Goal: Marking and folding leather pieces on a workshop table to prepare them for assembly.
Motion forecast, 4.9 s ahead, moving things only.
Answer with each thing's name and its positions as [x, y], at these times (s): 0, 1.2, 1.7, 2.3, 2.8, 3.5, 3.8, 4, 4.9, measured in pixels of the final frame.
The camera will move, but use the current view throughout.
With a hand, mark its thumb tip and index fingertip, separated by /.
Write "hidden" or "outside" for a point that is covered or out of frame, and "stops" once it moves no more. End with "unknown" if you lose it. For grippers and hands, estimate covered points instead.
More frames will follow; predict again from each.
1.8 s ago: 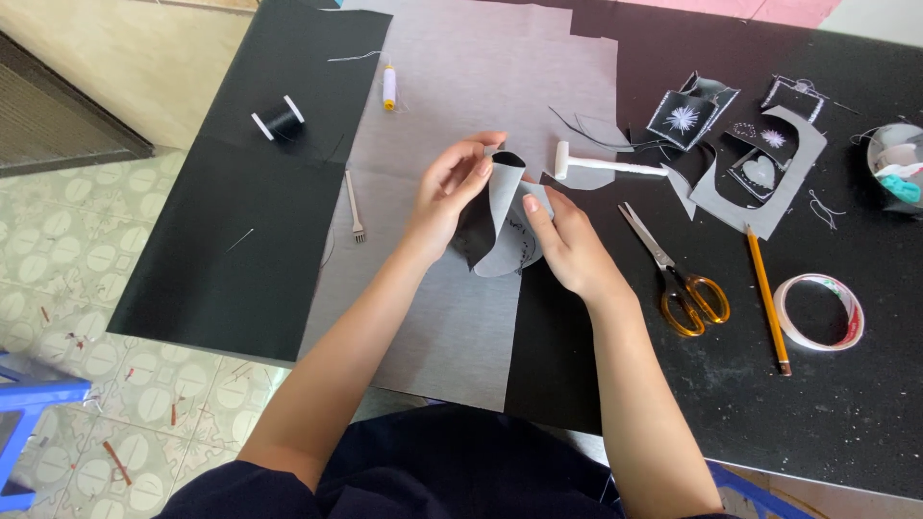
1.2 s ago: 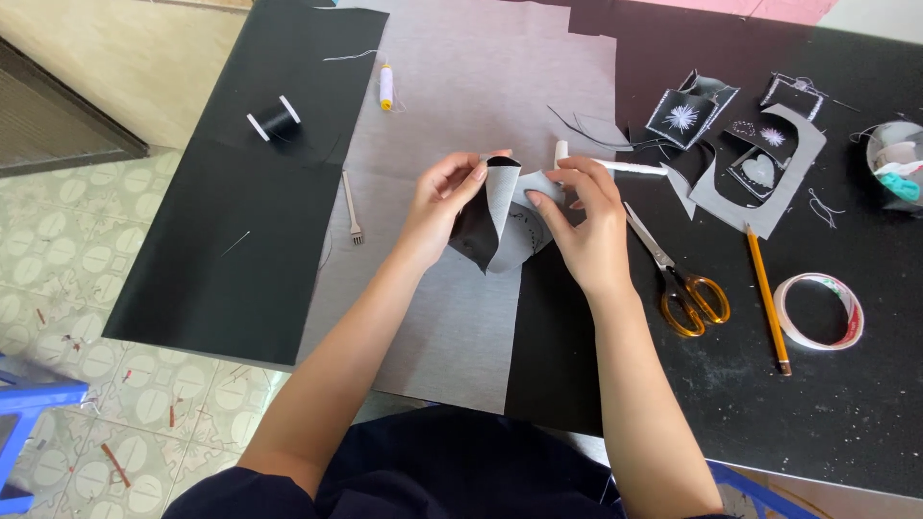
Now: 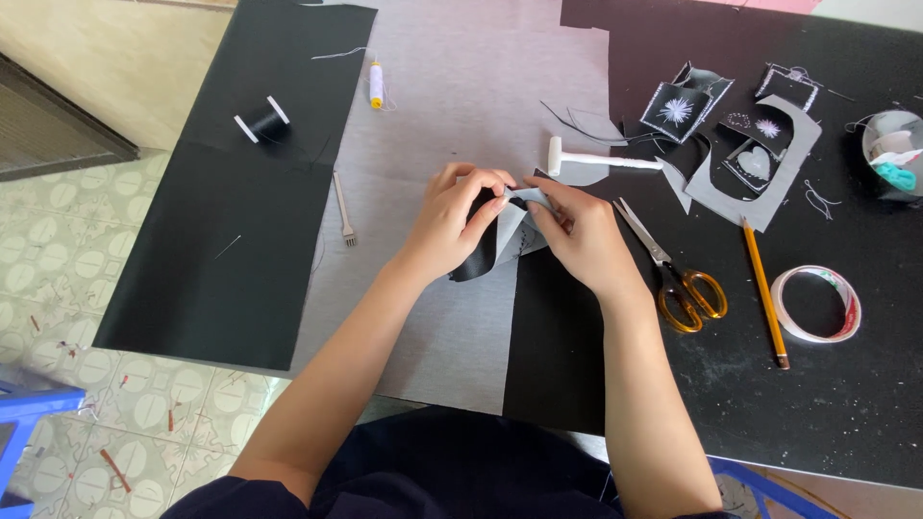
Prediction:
stitched black and grey leather piece: [502, 236] [504, 229] [507, 197] [516, 213] [510, 194] [522, 188] [517, 187] [516, 188] [501, 174]
left hand: [504, 200]/[499, 199] [481, 180]/[480, 181] [419, 143]/[423, 141] [498, 175]/[489, 178] [481, 186]/[476, 186] [460, 216]/[456, 212] [453, 216]/[449, 212] [451, 223]/[446, 218] [483, 163]/[450, 124]
right hand: [535, 208]/[530, 183] [546, 186]/[546, 193] [607, 168]/[596, 186] [550, 167]/[547, 188] [561, 147]/[552, 160] [597, 143]/[585, 145] [597, 143]/[585, 146] [599, 144]/[587, 149] [542, 158]/[532, 166]

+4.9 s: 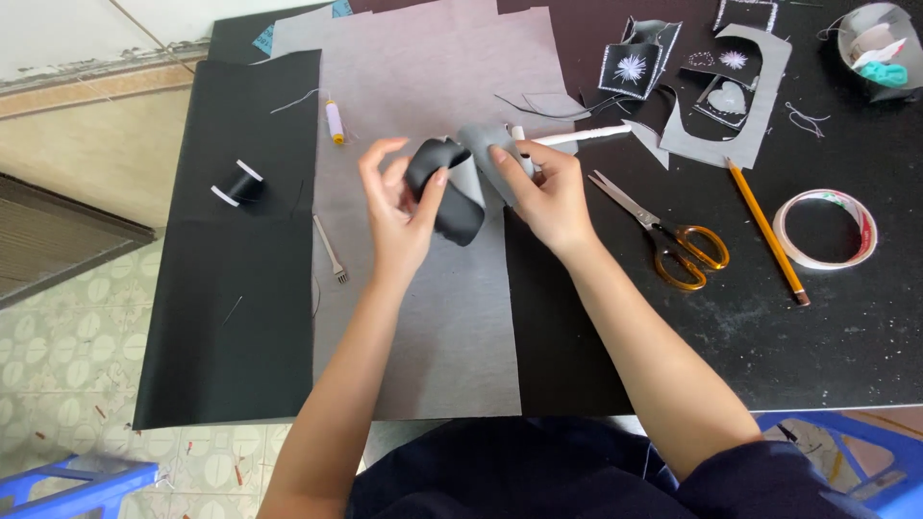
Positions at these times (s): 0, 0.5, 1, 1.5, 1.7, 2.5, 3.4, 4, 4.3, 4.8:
stitched black and grey leather piece: [464, 182] [482, 184] [484, 202] [485, 210] [485, 211] [480, 195] [468, 235] [491, 225] [527, 250] [525, 265]
left hand: [443, 176]/[401, 148] [456, 185]/[436, 145] [467, 189]/[477, 175] [473, 198]/[456, 175] [479, 197]/[479, 187] [467, 202]/[447, 155] [386, 171]/[386, 145] [511, 183]/[521, 176] [553, 212]/[561, 186] [545, 234]/[557, 210]
right hand: [501, 155]/[494, 166] [502, 155]/[507, 146] [500, 157]/[501, 149] [500, 166]/[489, 161] [497, 168]/[490, 160] [506, 152]/[505, 146] [532, 168]/[538, 193] [509, 185]/[501, 179] [502, 191]/[499, 185] [524, 176]/[540, 195]

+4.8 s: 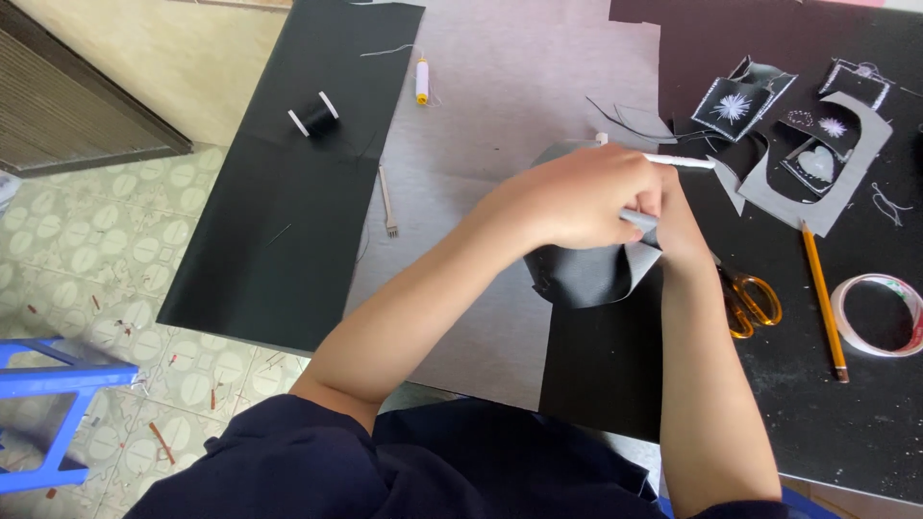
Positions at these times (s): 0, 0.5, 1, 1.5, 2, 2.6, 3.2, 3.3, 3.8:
stitched black and grey leather piece: [588, 265] [523, 230] [517, 229] stops
left hand: [631, 238]/[646, 218] [482, 168]/[499, 149] [472, 157]/[456, 165] [470, 158]/[476, 149] [463, 163]/[472, 147] [456, 168]/[466, 153] stops
right hand: [607, 180]/[617, 202] [609, 161]/[611, 193] [599, 167]/[597, 189] stops

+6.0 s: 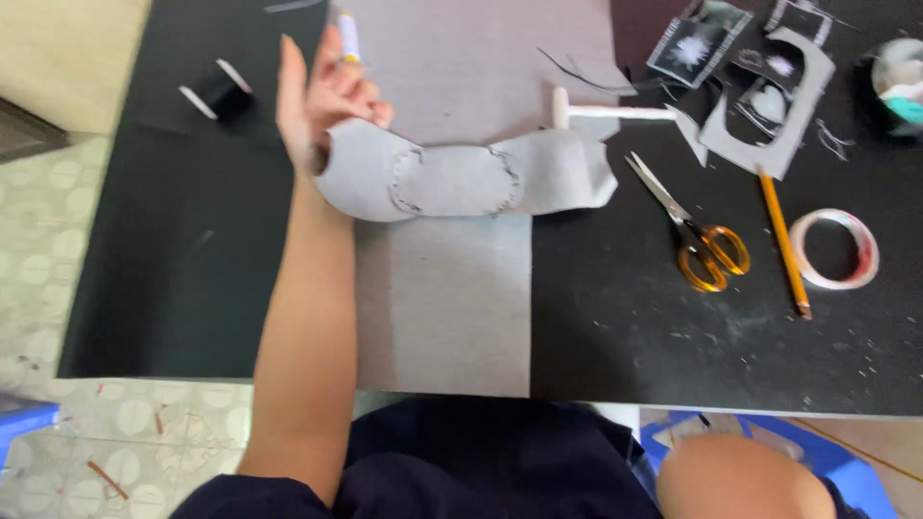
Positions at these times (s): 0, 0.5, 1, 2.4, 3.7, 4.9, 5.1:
stitched black and grey leather piece: [459, 179] [469, 192] [473, 201] [408, 245] [262, 242] [236, 249] [234, 244]
orange pencil: [785, 242] [785, 242] [785, 242] [785, 242] [785, 242] [584, 210] [545, 204]
left hand: [289, 43]/[336, 33] [296, 57]/[344, 44] [303, 190]/[344, 168] [406, 313]/[397, 252] [249, 250]/[250, 226] [182, 280]/[151, 251] [182, 274]/[164, 248]

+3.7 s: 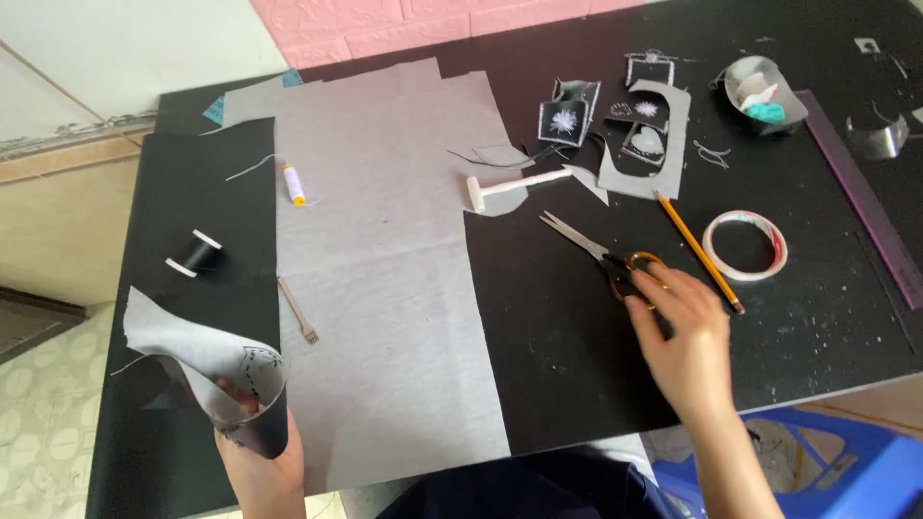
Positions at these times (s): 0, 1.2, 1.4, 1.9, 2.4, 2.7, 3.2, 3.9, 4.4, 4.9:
stitched black and grey leather piece: [231, 375] [208, 388] [206, 384] [213, 377] [188, 389] [200, 381] [220, 389] [219, 375] [222, 368] [209, 376]
orange pencil: [699, 252] [496, 273] [458, 277] [298, 307] [242, 220] [341, 194] [503, 206] [449, 275] [471, 242] [454, 286]
metal pronged stitching punch: [297, 310] [297, 310] [297, 310] [297, 292] [274, 230] [248, 250] stops
left hand: [219, 386]/[219, 363] [162, 430]/[132, 411] [162, 425]/[145, 404] [175, 425]/[180, 407] [146, 427]/[167, 414] [149, 418]/[165, 406] [159, 423]/[167, 416] [161, 405]/[166, 399] [169, 408]/[177, 402] [159, 408]/[169, 397]

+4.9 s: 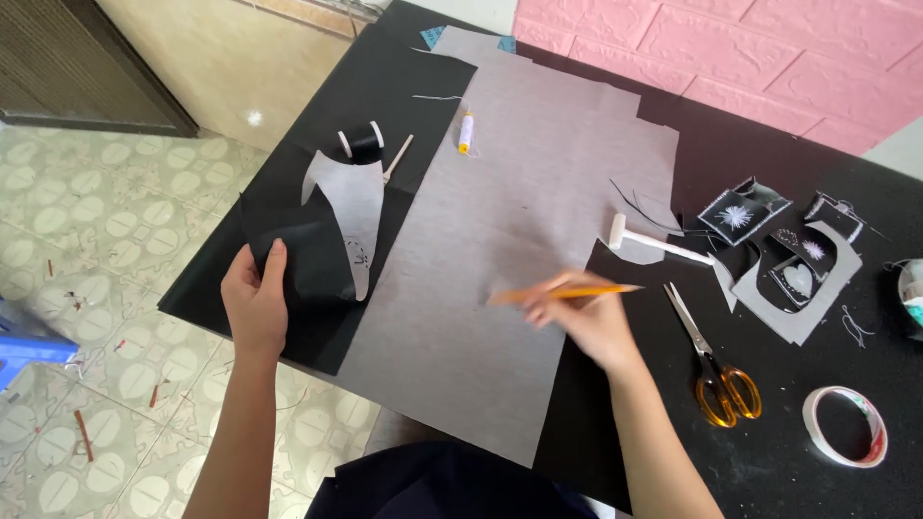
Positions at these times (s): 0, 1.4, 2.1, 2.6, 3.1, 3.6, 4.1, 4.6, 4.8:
orange pencil: [565, 294] [585, 242] [608, 226] [617, 231] [559, 245] [549, 237] [550, 239] [544, 240] [542, 239]
left hand: [281, 243]/[289, 239] [283, 243]/[290, 262] [286, 243]/[292, 262] [288, 243]/[290, 271] [283, 245]/[285, 275] stops
right hand: [532, 302]/[534, 297] [571, 232]/[559, 242] [592, 216]/[577, 215] [604, 220]/[586, 217] [549, 254]/[551, 256] [537, 246]/[543, 254] [535, 248]/[541, 256] [531, 254]/[536, 252] [529, 253]/[537, 251]

